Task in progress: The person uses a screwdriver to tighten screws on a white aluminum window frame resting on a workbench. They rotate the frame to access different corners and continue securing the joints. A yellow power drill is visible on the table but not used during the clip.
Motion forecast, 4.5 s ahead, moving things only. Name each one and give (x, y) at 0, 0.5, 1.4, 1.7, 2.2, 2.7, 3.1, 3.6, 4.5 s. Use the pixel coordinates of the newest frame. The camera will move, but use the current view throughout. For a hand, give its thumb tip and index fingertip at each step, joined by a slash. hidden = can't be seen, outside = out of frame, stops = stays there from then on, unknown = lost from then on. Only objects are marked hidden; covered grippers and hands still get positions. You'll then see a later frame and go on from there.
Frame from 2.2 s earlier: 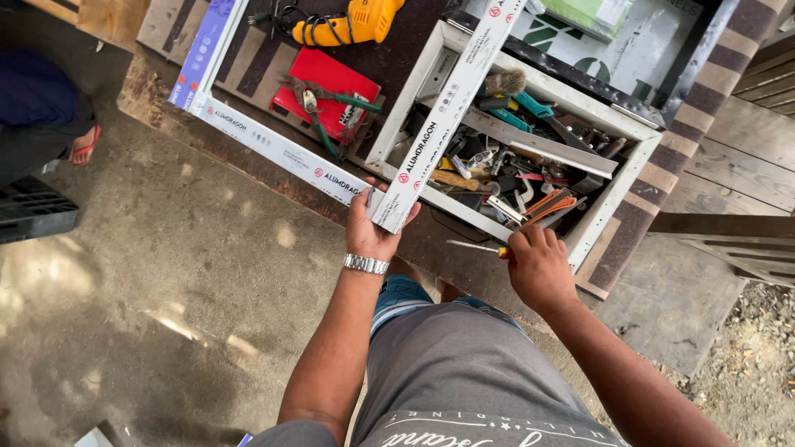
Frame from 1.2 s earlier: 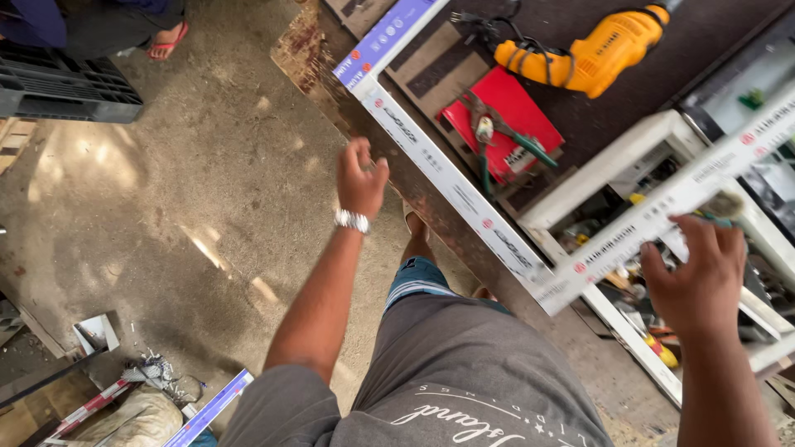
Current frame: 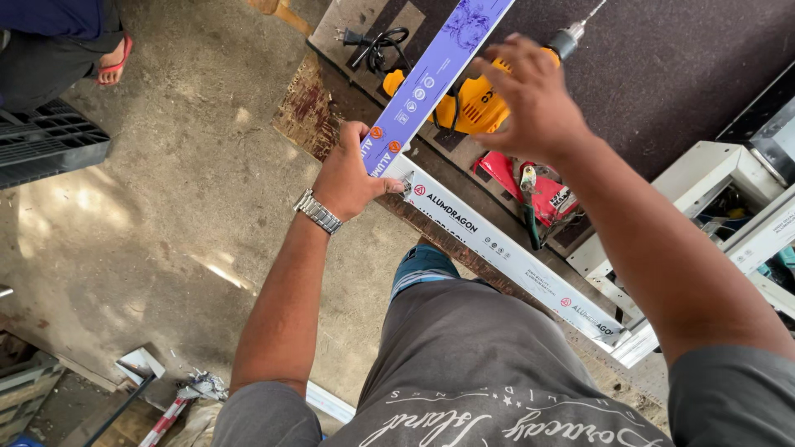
white aluminum window frame: (509, 257) (506, 256) (502, 246) (549, 280) (590, 309) (603, 320) (598, 317) (593, 314) (621, 329)
red and yellow screwdriver: (706, 349) (706, 349) (706, 349) (707, 349) (692, 348) (667, 377) (666, 368) (674, 368) (661, 363)
yellow power drill: (482, 102) (443, 116) (428, 122) stops
left hand: (403, 188)/(366, 131) (403, 188)/(368, 134) (401, 181)/(368, 133) (565, 300)/(563, 267) (648, 377)/(639, 325) (642, 362)/(639, 329) (643, 360)/(640, 329) (643, 362)/(644, 330) (652, 364)/(658, 335)
right hand: (484, 135)/(483, 58) (467, 145)/(484, 87) (789, 305)/outside (738, 372)/(743, 347) (729, 378)/(728, 359) (720, 425)/(714, 397) (721, 415)/(712, 391) (726, 419)/(729, 404) (714, 412)/(718, 395)

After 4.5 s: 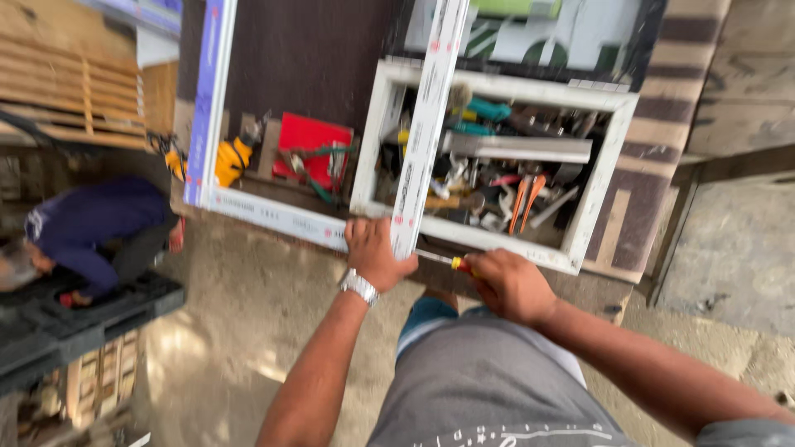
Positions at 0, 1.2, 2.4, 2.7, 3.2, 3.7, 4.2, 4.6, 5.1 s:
right hand: (478, 279)/(474, 261) (466, 273)/(458, 268) (484, 286)/(480, 262) (478, 277)/(475, 266) (477, 272)/(474, 262) (487, 283)/(493, 269) (487, 270)/(487, 261) (487, 276)/(486, 261) (480, 272)/(479, 263)

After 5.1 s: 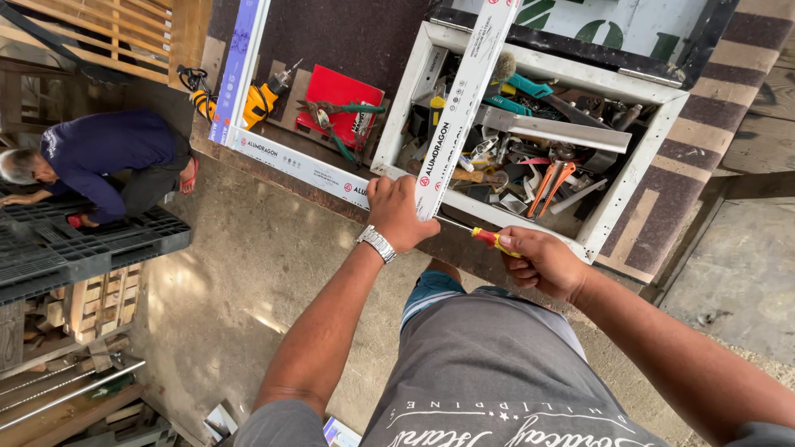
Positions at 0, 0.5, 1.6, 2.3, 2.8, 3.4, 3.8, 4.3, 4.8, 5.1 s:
right hand: (496, 246)/(496, 237) (506, 253)/(507, 233) (504, 245)/(486, 237) (505, 239)/(481, 251) (505, 256)/(501, 230) (495, 246)/(483, 242) (496, 253)/(488, 230) (499, 244)/(495, 241) (505, 252)/(497, 222) (502, 257)/(495, 226)

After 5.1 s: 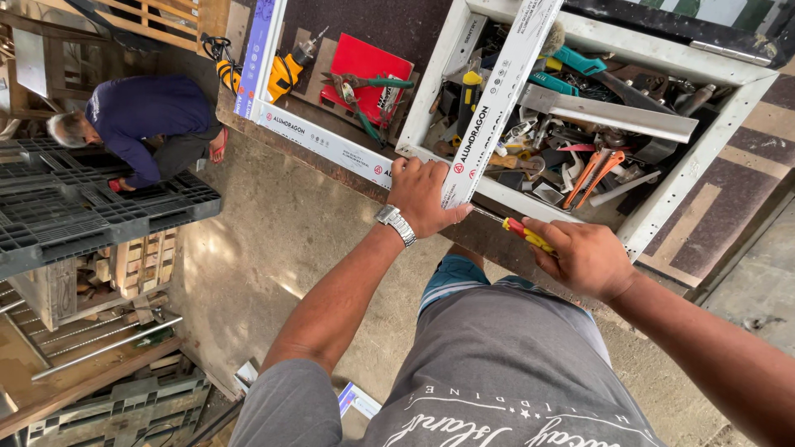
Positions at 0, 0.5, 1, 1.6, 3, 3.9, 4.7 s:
left hand: (471, 211)/(443, 175) (464, 217)/(443, 172) (458, 216)/(439, 169) (457, 214)/(438, 159) (459, 213)/(445, 168) stops
right hand: (530, 252)/(526, 219) (533, 231)/(523, 213) (530, 250)/(521, 216) (518, 238)/(497, 232) (535, 234)/(528, 229) (531, 248)/(514, 225) (519, 238)/(500, 231)

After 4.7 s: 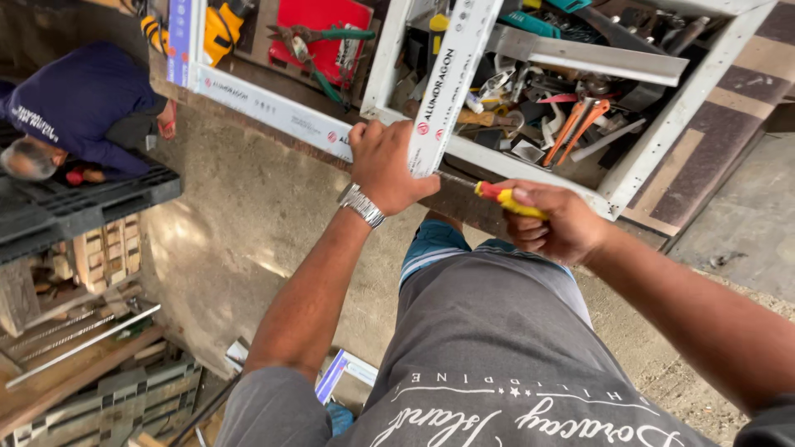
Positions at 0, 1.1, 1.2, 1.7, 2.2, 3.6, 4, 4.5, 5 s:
left hand: (433, 184)/(415, 134) (436, 185)/(420, 133) (436, 183)/(419, 133) (437, 184)/(417, 135) (438, 182)/(420, 133) (432, 183)/(413, 136) (435, 179)/(418, 132) (433, 186)/(416, 103) (439, 187)/(425, 111)
right hand: (501, 207)/(479, 200) (509, 236)/(494, 200) (519, 211)/(483, 207) (517, 197)/(513, 198) (519, 217)/(523, 195) (518, 208)/(491, 206) (519, 196)/(486, 199) (512, 226)/(497, 194) (517, 224)/(499, 185)

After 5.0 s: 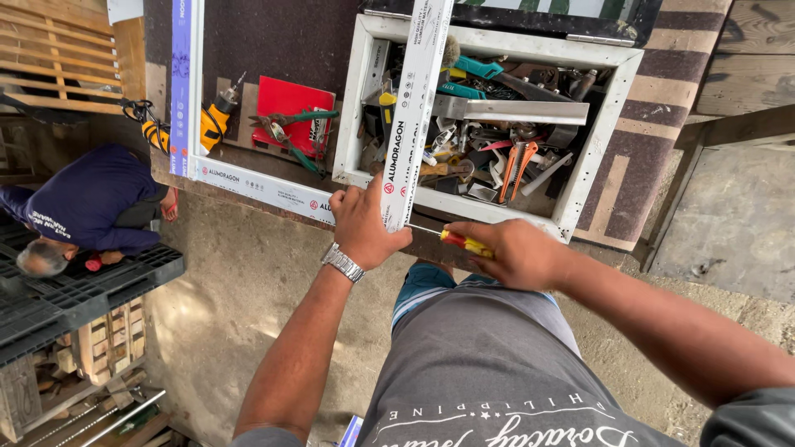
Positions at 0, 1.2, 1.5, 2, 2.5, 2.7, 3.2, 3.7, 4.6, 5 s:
left hand: (404, 234)/(381, 172) (403, 236)/(377, 176) (409, 240)/(382, 181) (407, 239)/(381, 214) (398, 239)/(379, 200) (401, 240)/(381, 203) (400, 241)/(378, 203) (408, 240)/(387, 203) (416, 242)/(392, 205) (401, 237)/(378, 199)
right hand: (474, 259)/(455, 226) (463, 255)/(428, 234) (469, 252)/(462, 231) (468, 258)/(461, 232) (453, 264)/(436, 234) (459, 268)/(431, 239) (455, 249)/(428, 234) (455, 252)/(428, 233) (468, 247)/(457, 230) (460, 250)/(450, 240)

